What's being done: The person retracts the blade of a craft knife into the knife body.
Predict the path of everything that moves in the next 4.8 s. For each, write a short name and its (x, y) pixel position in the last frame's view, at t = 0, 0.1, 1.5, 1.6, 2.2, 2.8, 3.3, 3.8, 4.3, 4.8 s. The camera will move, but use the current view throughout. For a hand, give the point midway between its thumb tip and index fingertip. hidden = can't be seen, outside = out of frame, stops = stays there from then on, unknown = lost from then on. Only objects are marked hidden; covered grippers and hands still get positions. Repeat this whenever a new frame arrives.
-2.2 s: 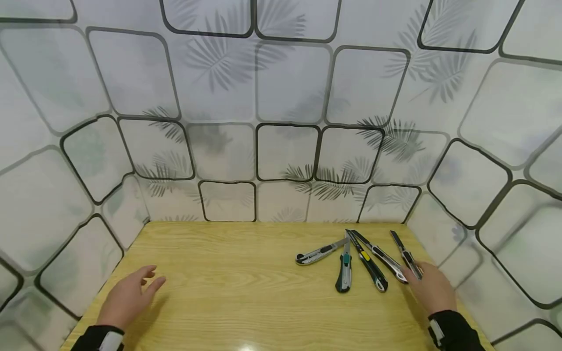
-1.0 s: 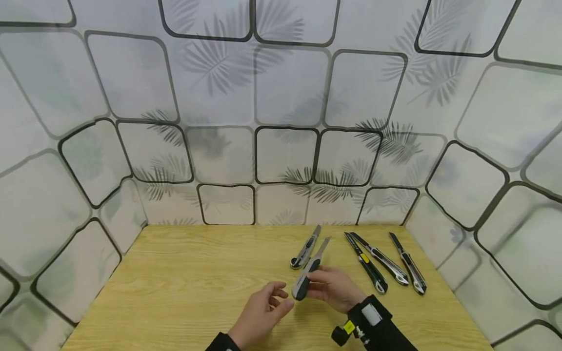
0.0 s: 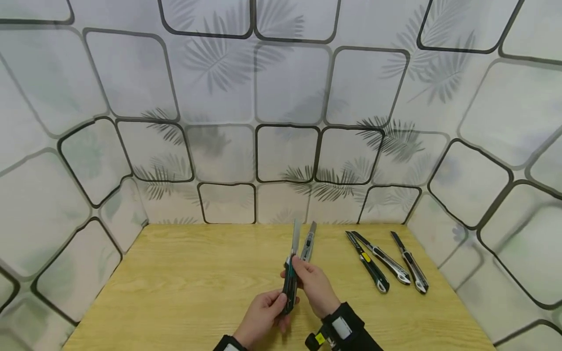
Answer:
teal and silver craft knife: (290, 284) (289, 284) (283, 278) (284, 279) (290, 283) (231, 251) (220, 246) (217, 259) stops
grey craft knife with round dial: (308, 246) (308, 246) (308, 246) (308, 246) (308, 246) (308, 246) (311, 250) (314, 256) (291, 278) (294, 286)
left hand: (292, 295) (291, 294) (286, 290) (286, 290) (291, 295) (231, 267) (230, 263) (281, 279) (297, 290) (294, 292)
right hand: (288, 260) (287, 260) (279, 272) (279, 273) (290, 273) (296, 280) (309, 252) (310, 262) (287, 278) (292, 252)

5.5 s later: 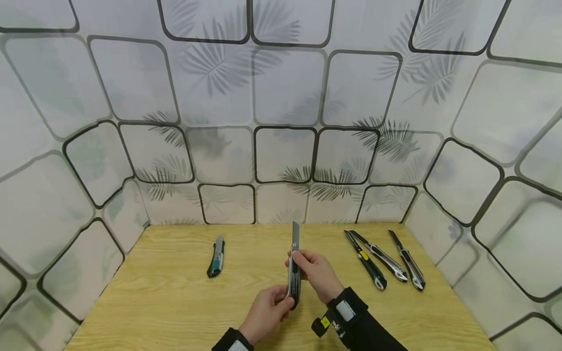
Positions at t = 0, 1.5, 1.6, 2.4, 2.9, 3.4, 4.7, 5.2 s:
grey craft knife with round dial: (294, 276) (291, 268) (290, 268) (289, 267) (270, 256) (239, 241) (237, 250) (237, 250)
black and yellow craft knife: (368, 262) (368, 262) (368, 262) (368, 262) (368, 262) (368, 262) (292, 262) (292, 268)
left hand: (294, 293) (292, 285) (291, 284) (288, 281) (271, 274) (241, 256) (295, 281) (293, 286)
right hand: (290, 251) (288, 254) (287, 256) (286, 265) (287, 272) (323, 267) (291, 259) (288, 252)

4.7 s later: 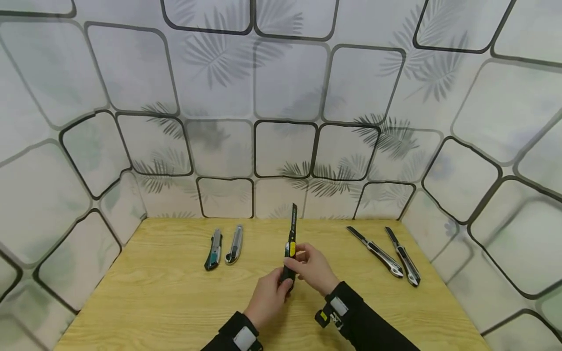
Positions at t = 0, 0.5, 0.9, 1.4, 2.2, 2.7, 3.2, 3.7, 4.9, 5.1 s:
black and yellow craft knife: (290, 257) (290, 264) (289, 264) (289, 265) (284, 259) (282, 257) (285, 261) (276, 248) (258, 247) (258, 247)
silver and black craft knife: (382, 255) (382, 255) (382, 255) (382, 255) (382, 255) (382, 255) (382, 255) (382, 255) (329, 252) (298, 249)
left hand: (293, 276) (291, 281) (290, 282) (291, 281) (286, 274) (283, 267) (286, 274) (277, 265) (300, 268) (300, 267)
right hand: (289, 254) (287, 247) (286, 250) (285, 253) (282, 254) (279, 255) (283, 260) (295, 258) (328, 245) (297, 242)

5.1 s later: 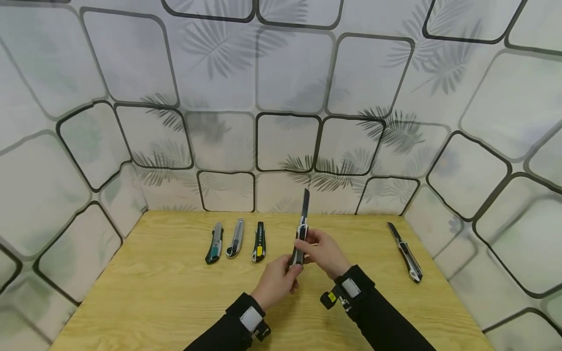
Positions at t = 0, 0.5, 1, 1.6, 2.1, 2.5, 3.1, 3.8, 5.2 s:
silver and black craft knife: (299, 246) (291, 256) (287, 255) (283, 250) (285, 252) (290, 247) stops
silver and black craft knife: (409, 259) (409, 259) (409, 259) (409, 259) (409, 259) (409, 259) (409, 259) (397, 251) (290, 265)
left hand: (301, 263) (297, 272) (292, 268) (288, 261) (288, 268) (288, 280) (285, 284) (283, 286) (293, 280)
right hand: (298, 238) (287, 237) (284, 238) (281, 247) (283, 255) (290, 247) (339, 238) (393, 258) (285, 246)

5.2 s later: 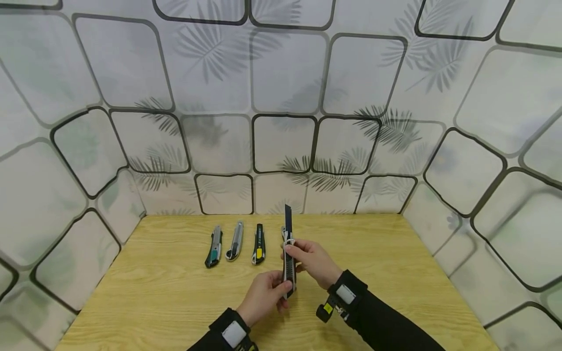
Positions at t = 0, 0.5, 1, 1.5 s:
right hand: (283, 248) (282, 250) (279, 266) unknown

